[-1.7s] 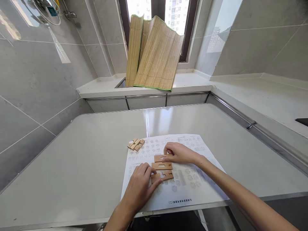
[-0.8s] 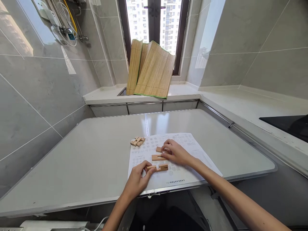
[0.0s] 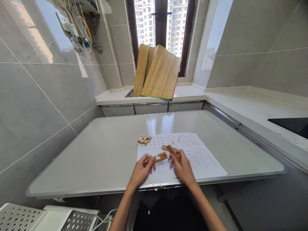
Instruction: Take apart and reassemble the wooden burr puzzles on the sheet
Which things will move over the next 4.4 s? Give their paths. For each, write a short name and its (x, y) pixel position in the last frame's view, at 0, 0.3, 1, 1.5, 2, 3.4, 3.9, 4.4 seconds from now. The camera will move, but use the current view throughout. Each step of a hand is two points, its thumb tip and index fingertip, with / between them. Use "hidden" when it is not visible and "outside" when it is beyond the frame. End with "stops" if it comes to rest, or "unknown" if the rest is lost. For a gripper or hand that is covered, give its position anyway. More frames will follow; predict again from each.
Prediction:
dark flat slotted wooden puzzle piece: (172, 151) (172, 153) (170, 156) (168, 156) (165, 155) (158, 157) stops
left hand: (155, 158)/(154, 164) (156, 159)/(155, 164) (159, 162)/(159, 166) (159, 162)/(160, 166) (158, 161)/(159, 166) (157, 163)/(160, 164) stops
right hand: (171, 154)/(171, 154) (171, 157)/(167, 150) (169, 163)/(167, 148) (167, 164)/(165, 148) (164, 163)/(163, 148) (163, 168)/(156, 154) (162, 168)/(155, 155) (163, 168)/(157, 159)

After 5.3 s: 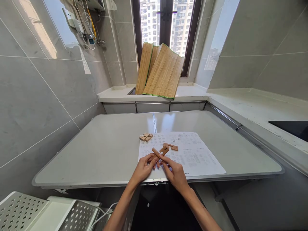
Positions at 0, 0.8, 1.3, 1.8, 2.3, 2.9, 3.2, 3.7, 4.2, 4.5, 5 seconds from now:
dark flat notched wooden puzzle piece: (163, 151) (164, 150) (164, 149) (164, 149) (163, 149) (161, 154) (162, 157) (162, 159) (167, 158) stops
dark flat slotted wooden puzzle piece: (158, 154) (157, 153) (158, 154) (157, 154) (157, 155) (158, 156) (158, 158) (158, 160) (159, 163) (160, 163) (162, 165)
dark flat notched wooden puzzle piece: (171, 146) (171, 146) (171, 146) (171, 146) (171, 146) (169, 146) (169, 145) (172, 149) (161, 157) stops
left hand: (159, 157)/(161, 160) (158, 156)/(160, 162) (159, 157)/(160, 161) (160, 157)/(161, 161) (160, 158)/(161, 161) (158, 157)/(160, 159) (158, 159)/(161, 161) (158, 162)/(160, 163) (158, 164)/(161, 162) stops
right hand: (164, 164)/(159, 155) (162, 163)/(157, 154) (163, 163)/(159, 152) (164, 162)/(159, 153) (164, 161)/(158, 153) (174, 148)/(173, 144) (172, 147)/(172, 147) (174, 154)/(171, 152) (165, 164)/(171, 165) (163, 164)/(171, 167) (164, 165)/(172, 168)

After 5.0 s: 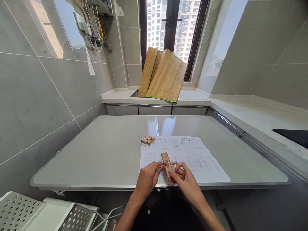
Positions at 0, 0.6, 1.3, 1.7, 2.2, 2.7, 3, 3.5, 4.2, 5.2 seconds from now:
dark flat notched wooden puzzle piece: (172, 164) (170, 164) (169, 161) (192, 141) (197, 139) (197, 138) (197, 138) (202, 140) stops
dark flat slotted wooden puzzle piece: (166, 169) (164, 170) (168, 163) (191, 143) (195, 142) (195, 141) (195, 141) (199, 142) stops
dark flat notched wooden puzzle piece: (167, 162) (165, 163) (167, 159) (190, 141) (195, 139) (195, 138) (196, 138) (201, 139) stops
left hand: (162, 168)/(165, 167) (161, 168)/(163, 167) (161, 168)/(162, 166) (159, 166)/(161, 165) (159, 165)/(160, 167) (160, 165)/(160, 166) (161, 164)/(160, 165) (160, 162)/(159, 164) (161, 163)/(159, 164) (152, 144)/(147, 138)
right hand: (169, 169)/(177, 173) (168, 169)/(177, 173) (172, 166)/(182, 171) (192, 144)/(200, 147) (199, 140)/(204, 141) (199, 139)/(202, 140) (198, 137)/(203, 138) (179, 160)/(179, 161) (178, 163)/(178, 165) (178, 164)/(178, 165)

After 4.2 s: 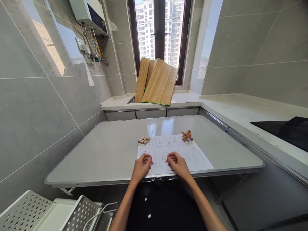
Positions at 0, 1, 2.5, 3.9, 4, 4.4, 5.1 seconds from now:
light notched wooden puzzle block: (141, 140) (142, 139) (158, 160) (154, 158) stops
light wooden puzzle block with small notch: (144, 141) (145, 140) (161, 161) stops
light notched wooden puzzle block: (147, 141) (147, 141) (164, 161) (168, 157) (168, 157) (170, 158) (171, 156)
left hand: (153, 157)/(152, 159) (147, 143)/(143, 138) (160, 169)/(156, 152) (158, 165)/(153, 152) (159, 165)/(153, 152) (158, 165)/(154, 152) (160, 167)/(156, 153)
right hand: (167, 156)/(168, 158) (167, 157)/(168, 159) (167, 156)/(168, 158) (164, 162)/(167, 152) (165, 161)/(167, 152) (165, 159)/(168, 158) (169, 156)/(168, 152)

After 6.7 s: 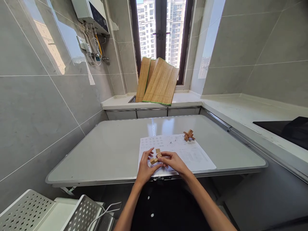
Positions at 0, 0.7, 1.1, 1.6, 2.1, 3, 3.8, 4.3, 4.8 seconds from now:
light notched wooden puzzle block: (154, 160) (157, 154) (156, 153) (156, 153) (157, 154) (159, 153) (159, 154) (159, 156) (157, 159)
light notched wooden puzzle block: (158, 153) (165, 149) (164, 149) (157, 151) (156, 152) (155, 153) (156, 155) (155, 156) (153, 158)
left hand: (162, 163)/(155, 149) (155, 156)/(157, 155) (155, 156)/(154, 153) (155, 156)/(154, 153) (155, 156)/(155, 152) (155, 157)/(154, 150) (155, 155)/(154, 152) (155, 155)/(155, 152) (152, 154)/(156, 153)
right hand: (159, 158)/(157, 157) (164, 153)/(164, 149) (166, 153)/(168, 149) (159, 154)/(162, 152) (156, 157)/(162, 155) (156, 159)/(165, 156) (165, 158)/(168, 158) (162, 165)/(162, 153) (162, 163)/(155, 153)

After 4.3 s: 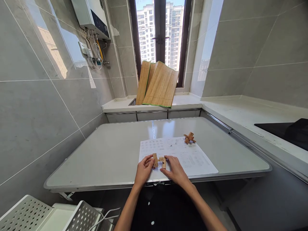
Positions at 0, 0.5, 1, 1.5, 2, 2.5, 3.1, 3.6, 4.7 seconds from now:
light notched wooden puzzle block: (159, 160) (158, 163) (155, 163) (152, 163) (152, 166) (153, 163) (155, 166) (192, 147) hidden
light wooden puzzle block with small notch: (164, 164) (161, 164) (152, 171) (153, 166) (154, 167) (154, 165) (157, 166) (192, 147) hidden
light notched wooden puzzle block: (155, 160) (154, 162) (153, 161) (152, 160) (151, 164) (153, 160) (157, 162) (192, 145) hidden
left hand: (156, 159)/(155, 155) (152, 158)/(157, 157) (152, 158)/(157, 159) (158, 165)/(156, 158) (161, 169)/(159, 161) (160, 168)/(158, 158) (164, 175)/(159, 156) (160, 167)/(160, 158) (159, 163)/(159, 160)
right hand: (163, 169)/(163, 157) (163, 167)/(155, 157) (157, 169)/(149, 163) (157, 167)/(152, 158) (158, 170)/(153, 161) (158, 172)/(155, 158) (160, 159)/(164, 171) (197, 143)/(199, 154) unknown

